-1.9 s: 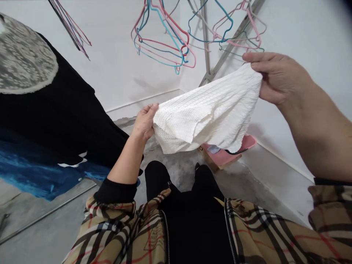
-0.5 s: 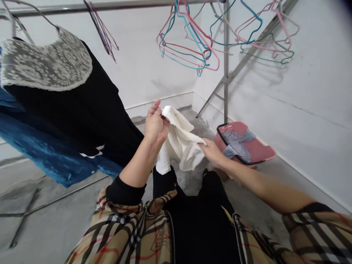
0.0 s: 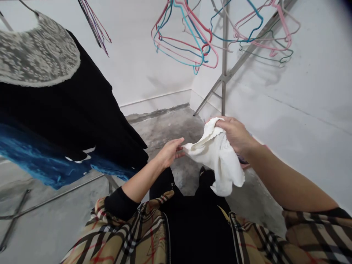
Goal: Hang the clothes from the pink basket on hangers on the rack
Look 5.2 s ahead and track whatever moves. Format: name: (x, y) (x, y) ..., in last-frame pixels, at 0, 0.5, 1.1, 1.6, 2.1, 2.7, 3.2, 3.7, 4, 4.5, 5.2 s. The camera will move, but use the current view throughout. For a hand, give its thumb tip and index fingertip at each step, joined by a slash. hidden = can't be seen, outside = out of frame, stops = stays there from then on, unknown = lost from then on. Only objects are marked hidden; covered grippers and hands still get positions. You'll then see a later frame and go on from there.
white knit top: (219, 154) (214, 153) (201, 150) (168, 158) (162, 169) (160, 166) (157, 158) (169, 150) (176, 151) (196, 159) (193, 153)
turquoise hanger: (180, 40) (180, 40) (180, 40) (180, 40) (174, 31) (164, 21) (207, 110) (223, 169) (214, 164) (216, 157) (211, 141)
left hand: (185, 138)/(184, 139) (198, 145)/(201, 143) (160, 130)/(160, 123) (164, 136)/(162, 134) (158, 150)/(159, 149) (159, 144)/(161, 145) (153, 134)/(150, 137) (164, 126)/(164, 131) (177, 133)/(177, 135) (188, 145)/(193, 138) (181, 141)/(188, 136)
right hand: (210, 124)/(206, 125) (210, 125)/(204, 125) (210, 124)/(205, 124) (200, 91)/(197, 89) (192, 52)/(196, 49) (190, 22)/(188, 35) (216, 144)/(214, 142) (233, 166)/(223, 166) (216, 160)/(208, 164) (215, 151)/(209, 156) (205, 156)/(206, 154)

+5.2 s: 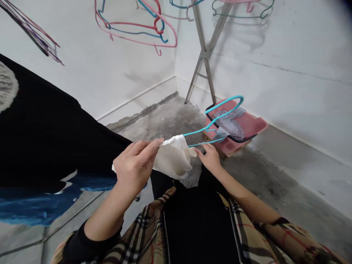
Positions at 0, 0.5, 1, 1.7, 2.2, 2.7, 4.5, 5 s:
white knit top: (172, 158) (174, 156) (174, 157) (181, 158) (177, 158) (157, 156) (12, 114) (12, 114)
turquoise hanger: (193, 136) (176, 131) (172, 133) (170, 123) (173, 118) (114, 93) hidden hidden
left hand: (155, 148)/(162, 139) (135, 148)/(139, 140) (140, 150)/(144, 144) (140, 143)/(142, 137) (138, 138)/(136, 127) (107, 121)/(96, 110) (173, 150)/(170, 150) (180, 147)/(177, 148)
right hand: (195, 149)/(197, 146) (206, 140)/(203, 141) (214, 139)/(211, 135) (213, 124)/(208, 123) (218, 120)/(217, 126) (213, 109)/(203, 112) unknown

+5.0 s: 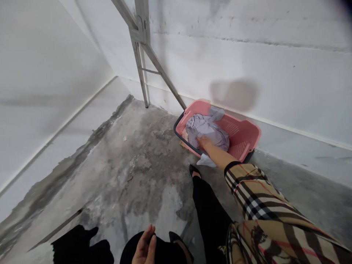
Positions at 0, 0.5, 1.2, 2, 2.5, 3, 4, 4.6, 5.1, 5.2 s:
left hand: (154, 234)/(151, 227) (156, 246)/(153, 234) outside unknown

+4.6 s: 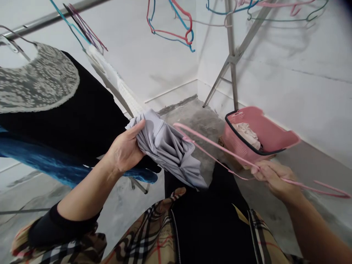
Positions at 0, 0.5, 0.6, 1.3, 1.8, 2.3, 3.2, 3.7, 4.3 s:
light gray shirt: (168, 148) (186, 152) (184, 152) (195, 146) (195, 154) (190, 158) (195, 158) (191, 159) (198, 160)
light pink hanger: (242, 161) (221, 169) (222, 165) (235, 159) (244, 155) (232, 135) (198, 136) (183, 132) (197, 151)
left hand: (146, 120)/(158, 123) (181, 140)/(190, 144) (196, 159)/(202, 157) (172, 133)/(173, 137) (187, 148)/(189, 141) (182, 145)/(188, 137) (156, 154)/(164, 147) (151, 155)/(152, 150) (155, 166)/(162, 158)
right hand: (256, 165)/(249, 174) (220, 160)/(219, 172) (219, 157)/(218, 167) (243, 151)/(235, 160) (245, 145)/(240, 154) (212, 160)/(215, 162) (261, 140)/(254, 141) (257, 138)/(257, 137) (254, 135)/(254, 132)

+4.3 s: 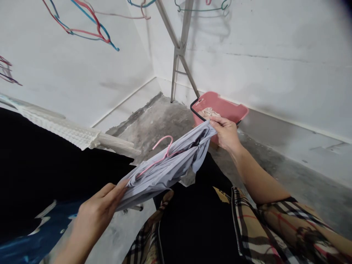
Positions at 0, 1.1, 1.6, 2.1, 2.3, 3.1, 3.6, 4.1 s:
light gray shirt: (168, 165) (170, 151) (189, 152) (190, 141) (182, 154) (192, 148) (188, 146) (175, 150)
light pink hanger: (165, 155) (161, 133) (186, 123) (216, 103) (201, 126) (196, 115) (177, 101) (124, 84)
left hand: (122, 193)/(129, 179) (104, 160)/(106, 156) (114, 168)/(111, 155) (100, 153)/(113, 152) (80, 148)/(99, 150) (117, 142)/(120, 134) (82, 117)/(92, 110) (37, 86)/(68, 85)
right hand: (209, 122)/(209, 119) (201, 121)/(197, 117) (227, 119)/(224, 112) (249, 114)/(247, 102) (241, 125)/(238, 119) (239, 118)/(237, 111) unknown

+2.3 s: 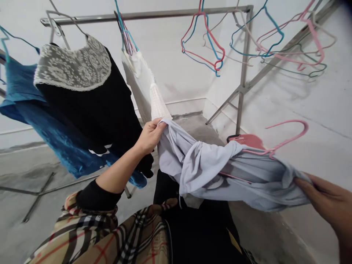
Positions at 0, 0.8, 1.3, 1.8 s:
light gray shirt: (225, 170) (240, 170) (249, 166) (247, 161)
light pink hanger: (261, 158) (262, 147) (262, 128) (238, 100)
left hand: (167, 120)/(169, 128) (189, 130)/(190, 126) (184, 103)/(186, 102) (190, 79)/(195, 84)
right hand: (296, 183)/(295, 175) (302, 174)/(300, 166) unknown

